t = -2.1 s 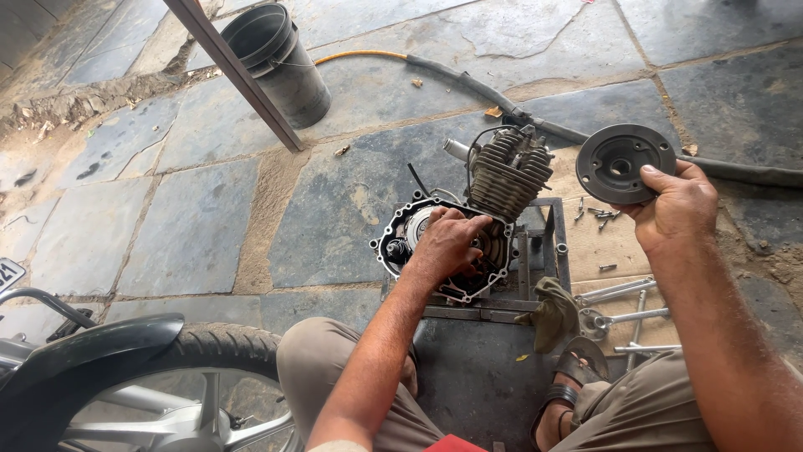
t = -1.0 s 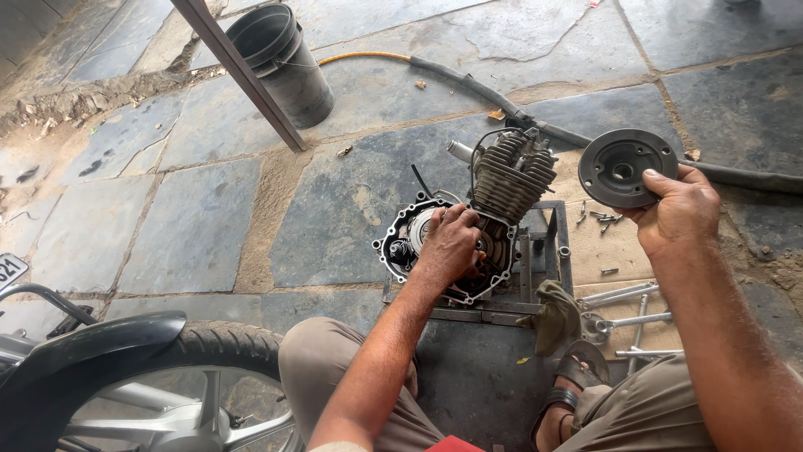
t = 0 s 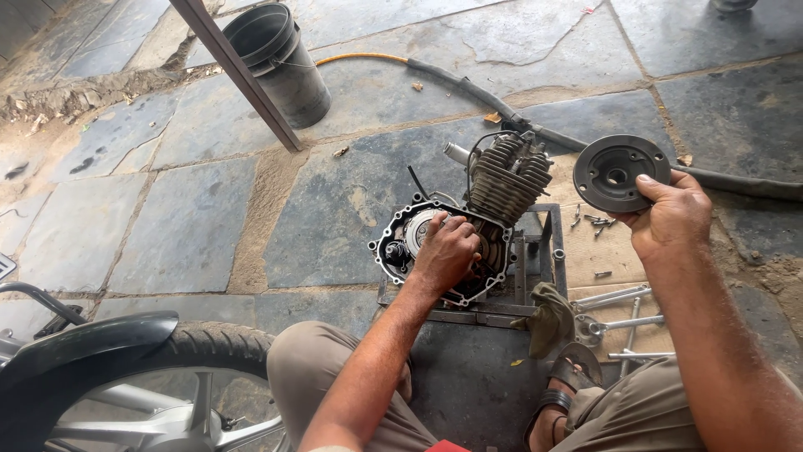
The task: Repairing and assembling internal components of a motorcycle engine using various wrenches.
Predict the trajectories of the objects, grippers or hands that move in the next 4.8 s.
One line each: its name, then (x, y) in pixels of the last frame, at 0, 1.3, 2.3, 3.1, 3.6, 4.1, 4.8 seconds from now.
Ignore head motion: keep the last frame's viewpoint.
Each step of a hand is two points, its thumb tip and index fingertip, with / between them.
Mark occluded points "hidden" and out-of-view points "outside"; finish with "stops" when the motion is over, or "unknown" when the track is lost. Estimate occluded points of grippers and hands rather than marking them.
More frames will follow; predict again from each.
round grey metal disc with center hole: (621, 175) (601, 181) (590, 188) (586, 191) stops
left hand: (475, 256)/(471, 243) (484, 245)/(489, 238) (467, 246)/(478, 225) (470, 249)/(473, 244) (474, 249)/(466, 247) (481, 252)/(466, 253) (474, 247)/(479, 225)
right hand: (648, 175)/(655, 167) (625, 181)/(634, 172) (612, 186)/(620, 177) (608, 188)/(618, 180) (604, 192)/(612, 183) stops

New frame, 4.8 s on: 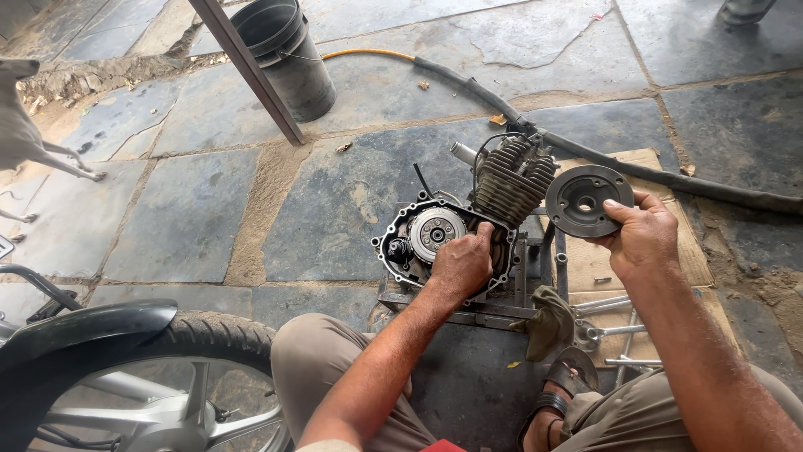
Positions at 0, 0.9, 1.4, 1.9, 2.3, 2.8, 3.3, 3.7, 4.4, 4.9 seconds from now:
left hand: (478, 248)/(484, 226) (482, 250)/(491, 233) (483, 250)/(494, 238) (487, 257)/(494, 248) (492, 256)/(494, 250) (492, 250)/(473, 253) (481, 249)/(469, 253) (468, 250)/(468, 251) (470, 250)/(473, 245) (469, 248)/(476, 246)

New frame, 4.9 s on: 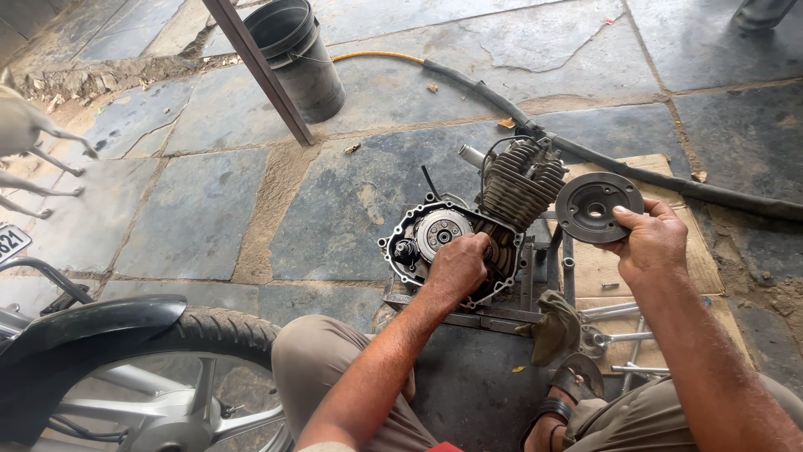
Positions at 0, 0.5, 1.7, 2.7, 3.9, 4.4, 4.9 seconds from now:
round grey metal disc with center hole: (598, 208) (597, 208) (596, 208) (662, 190) (638, 196) (645, 195) (710, 183)
left hand: (475, 250)/(482, 248) (476, 246)/(483, 245) (481, 248)/(481, 248) (473, 258)/(457, 205) (454, 262)/(461, 210) (470, 263)/(453, 206) (438, 238)/(427, 226)
right hand: (621, 207)/(629, 197) (621, 206)/(630, 198) (622, 205)/(633, 196) (682, 196)/(698, 190) (664, 198)/(675, 191) (672, 196)/(685, 189) (737, 190)/(758, 178)

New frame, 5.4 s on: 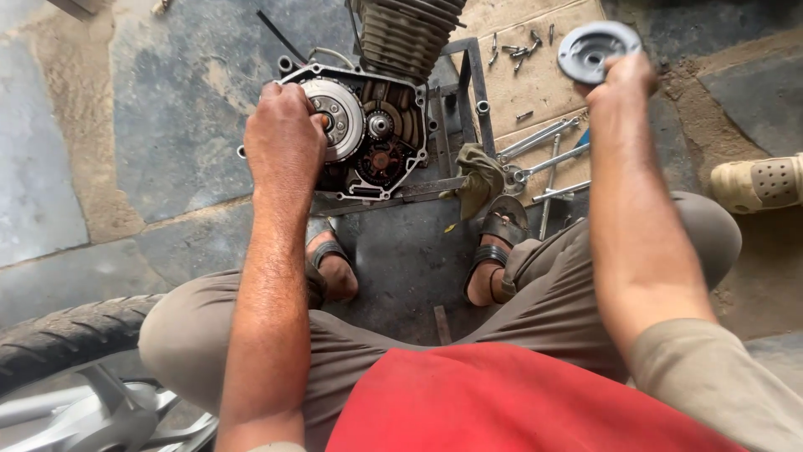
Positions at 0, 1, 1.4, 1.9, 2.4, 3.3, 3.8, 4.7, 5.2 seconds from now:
round grey metal disc with center hole: (598, 53) (517, 150) (525, 129) stops
steel T-handle socket wrench: hidden hidden hidden hidden hidden hidden (561, 205) (624, 154) (733, 65)
left hand: (326, 119)/(306, 116) (317, 124)/(309, 118) (306, 121)/(295, 103) (298, 112)/(253, 58) (307, 112)/(266, 62) (122, 93)/(103, 54) unknown
right hand: (632, 65)/(627, 60) (525, 159)/(526, 153) (550, 152)/(548, 145) (652, 203)/(651, 195) (603, 202)/(602, 195) (604, 133)/(603, 128) (543, 219)/(551, 214) (664, 217)/(646, 215) outside

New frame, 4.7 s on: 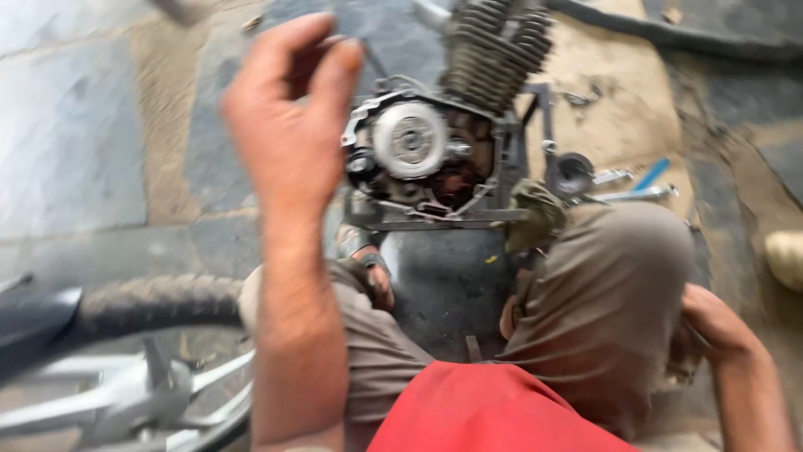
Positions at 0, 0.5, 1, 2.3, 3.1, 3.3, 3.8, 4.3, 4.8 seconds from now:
steel T-handle socket wrench: (618, 224) (694, 154) (459, 155) (375, 151) (383, 159) (393, 162) (403, 151) (390, 156) (384, 161)
left hand: (335, 49)/(314, 27) (264, 106)/(240, 86) (310, 141)/(287, 124) (342, 192)/(310, 168) (355, 186)/(350, 156) (368, 182)/(353, 141) (389, 188)/(370, 173) (407, 205)/(363, 175) (423, 214)/(369, 184)
right hand: (659, 286)/(643, 284) (711, 81)/(716, 54) (470, 157)/(472, 166) (392, 169)/(391, 151) (382, 174)/(367, 144) (380, 177)/(371, 143) (379, 171)/(394, 153) (372, 183)/(384, 158) (396, 157)/(383, 93)

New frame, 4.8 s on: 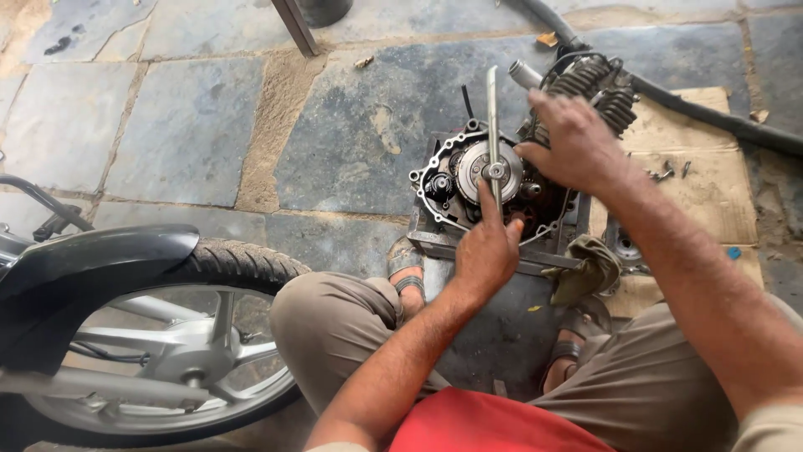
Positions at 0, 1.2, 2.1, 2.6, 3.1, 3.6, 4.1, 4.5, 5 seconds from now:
steel T-handle socket wrench: (496, 167) (497, 202) (499, 176) (513, 180) (499, 177) (510, 174) (502, 170) (500, 183) (505, 177)
left hand: (519, 226)/(475, 185) (486, 183)/(514, 140) (461, 189)/(458, 184) (468, 215)/(459, 195) (497, 273)/(508, 233) (487, 224)/(474, 192) (510, 266)/(498, 223) (483, 216)/(469, 188) (512, 217)/(492, 227)
right hand: (510, 166)/(516, 103) (495, 220)/(480, 206) (543, 172)/(530, 170) (524, 176)/(536, 179) (501, 195)/(505, 164) (523, 171)/(513, 152) (504, 184)/(510, 149) (504, 185)/(492, 178) (512, 169)/(502, 148)

